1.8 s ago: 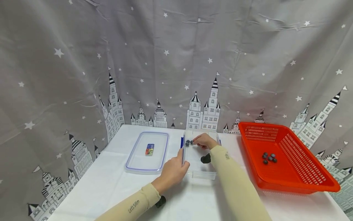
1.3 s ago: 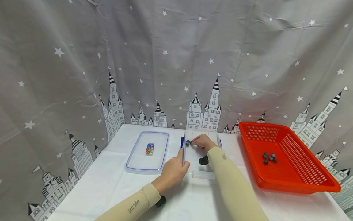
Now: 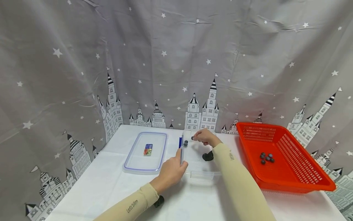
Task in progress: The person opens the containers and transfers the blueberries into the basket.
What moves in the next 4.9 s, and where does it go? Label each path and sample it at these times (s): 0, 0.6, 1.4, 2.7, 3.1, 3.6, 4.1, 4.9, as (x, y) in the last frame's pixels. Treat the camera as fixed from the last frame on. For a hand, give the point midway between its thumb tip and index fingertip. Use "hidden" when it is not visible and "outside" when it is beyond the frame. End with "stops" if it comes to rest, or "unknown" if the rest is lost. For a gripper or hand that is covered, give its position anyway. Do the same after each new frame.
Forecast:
blueberry: (192, 138) (199, 132) (220, 128) (251, 141) (257, 149) (256, 153) hidden hidden
right hand: (187, 139) (193, 132) (214, 129) (245, 142) (251, 151) (254, 154) (245, 143) (224, 130)

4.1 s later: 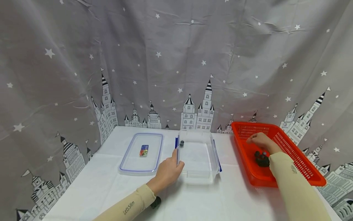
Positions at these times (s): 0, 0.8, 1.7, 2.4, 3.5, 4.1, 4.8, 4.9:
right hand: (240, 143) (219, 130) (193, 132) (182, 138) (178, 146) stops

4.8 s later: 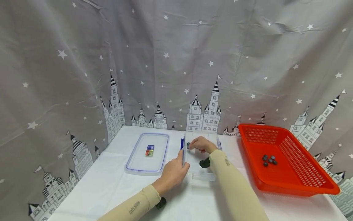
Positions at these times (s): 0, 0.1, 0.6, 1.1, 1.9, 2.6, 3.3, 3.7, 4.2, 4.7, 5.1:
blueberry: (189, 147) (190, 147) (194, 140) (205, 134) (229, 131) (246, 132) (262, 144) (268, 151) (270, 157) hidden hidden
right hand: (183, 147) (183, 147) (188, 141) (199, 135) (222, 131) (240, 133) (255, 146) (264, 152) (267, 156) (259, 152) (240, 139)

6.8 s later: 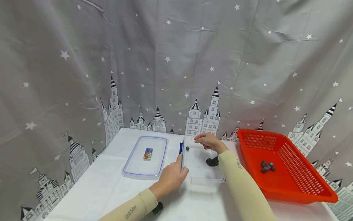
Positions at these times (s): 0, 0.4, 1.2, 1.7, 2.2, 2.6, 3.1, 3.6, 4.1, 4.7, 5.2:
blueberry: (188, 148) (188, 148) (187, 148) (187, 150) (189, 148) (194, 145) (204, 140) (219, 136) (237, 135) (252, 142) (261, 152)
right hand: (188, 141) (185, 144) (182, 149) (181, 150) (183, 148) (187, 145) (197, 140) (213, 137) (229, 135) (245, 142) (254, 152)

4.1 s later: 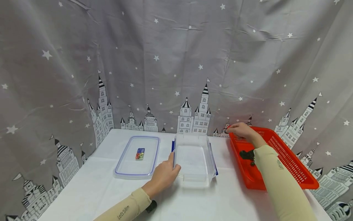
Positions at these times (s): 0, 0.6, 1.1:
blueberry: (226, 131) (241, 137) (250, 146)
right hand: (219, 131) (234, 138) (243, 147)

